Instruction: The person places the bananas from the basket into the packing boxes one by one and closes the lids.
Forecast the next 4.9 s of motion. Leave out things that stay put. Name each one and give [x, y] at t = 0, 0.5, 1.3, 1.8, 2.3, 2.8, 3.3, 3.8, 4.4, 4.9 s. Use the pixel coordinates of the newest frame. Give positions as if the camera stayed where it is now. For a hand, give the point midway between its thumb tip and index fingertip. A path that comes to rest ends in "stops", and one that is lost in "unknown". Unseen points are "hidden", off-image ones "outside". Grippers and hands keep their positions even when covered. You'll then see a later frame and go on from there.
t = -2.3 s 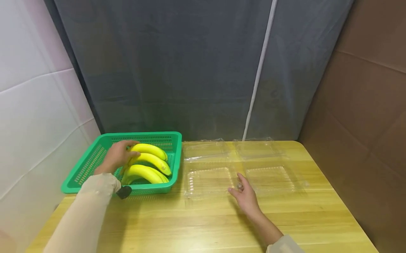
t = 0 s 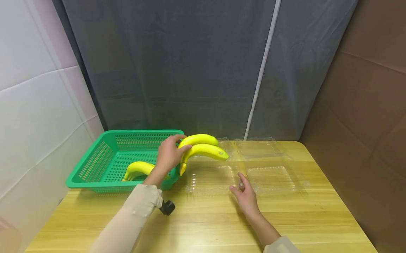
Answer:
yellow banana bunch: [201, 146] [211, 157] [216, 164] [216, 167] [214, 167] [212, 163] stops
left hand: [181, 142] [193, 150] [195, 157] [195, 159] [192, 161] [184, 174] [185, 178] stops
right hand: [226, 178] [226, 178] [227, 178] [229, 178] [228, 171] [227, 158] [228, 147] [230, 142] [235, 142] [238, 141]

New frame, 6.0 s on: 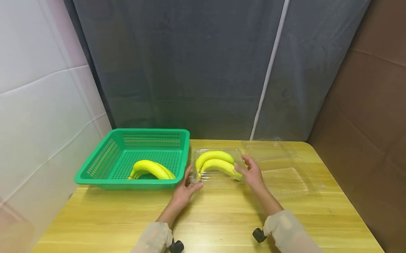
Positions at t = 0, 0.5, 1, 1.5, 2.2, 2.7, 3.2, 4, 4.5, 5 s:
left hand: [189, 172] [186, 173] [186, 172] [186, 171] [186, 171] [185, 169] [188, 172] [183, 167] [164, 161] [153, 160]
right hand: [230, 160] [231, 165] [234, 166] [237, 170] [237, 169] [236, 169] [237, 172] [240, 165] [256, 161] [270, 160]

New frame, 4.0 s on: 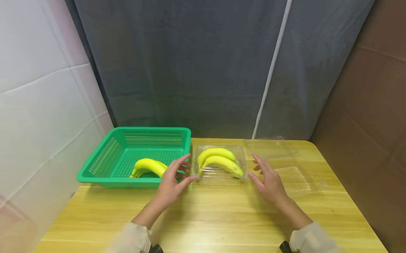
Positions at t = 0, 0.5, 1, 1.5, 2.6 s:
left hand: [185, 165] [165, 160] [154, 159] [143, 156] [140, 164]
right hand: [241, 164] [258, 160] [272, 159] [282, 159] [296, 170]

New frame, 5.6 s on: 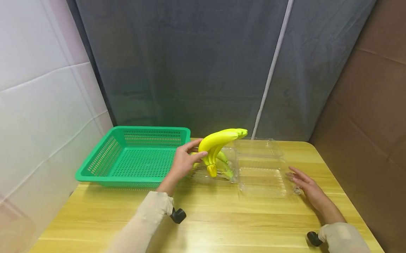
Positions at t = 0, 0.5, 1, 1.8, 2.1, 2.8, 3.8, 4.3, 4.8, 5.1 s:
yellow banana bunch: [218, 142] [237, 145] [253, 152] [263, 163] [263, 166] stops
left hand: [198, 147] [215, 150] [231, 156] [244, 162] [244, 165] [242, 168] [235, 183] stops
right hand: [282, 172] [282, 172] [282, 172] [281, 172] [282, 172] [281, 172] [281, 172] [282, 167] [278, 147] [276, 146]

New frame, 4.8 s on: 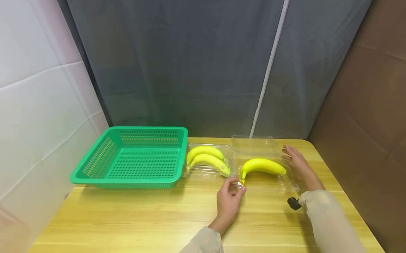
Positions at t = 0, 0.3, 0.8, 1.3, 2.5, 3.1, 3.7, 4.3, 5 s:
right hand: [275, 146] [273, 144] [278, 144] [283, 144] [290, 146] [280, 154] [281, 161] [287, 169] [289, 172]

